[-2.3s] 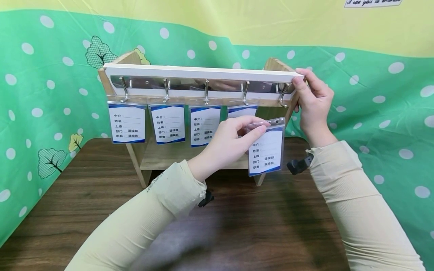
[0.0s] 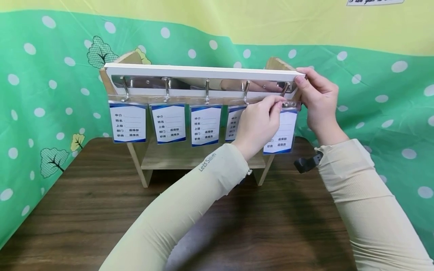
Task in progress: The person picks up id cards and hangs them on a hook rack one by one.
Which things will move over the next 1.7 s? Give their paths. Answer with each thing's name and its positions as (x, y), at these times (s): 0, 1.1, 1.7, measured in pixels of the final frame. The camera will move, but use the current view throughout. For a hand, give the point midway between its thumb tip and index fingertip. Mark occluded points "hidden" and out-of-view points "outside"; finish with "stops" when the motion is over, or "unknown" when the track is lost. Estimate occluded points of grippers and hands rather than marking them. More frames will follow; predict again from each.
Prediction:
blue and white ID card in clear holder: (282, 129) (278, 121) (273, 120)
left hand: (291, 102) (279, 113) (258, 128)

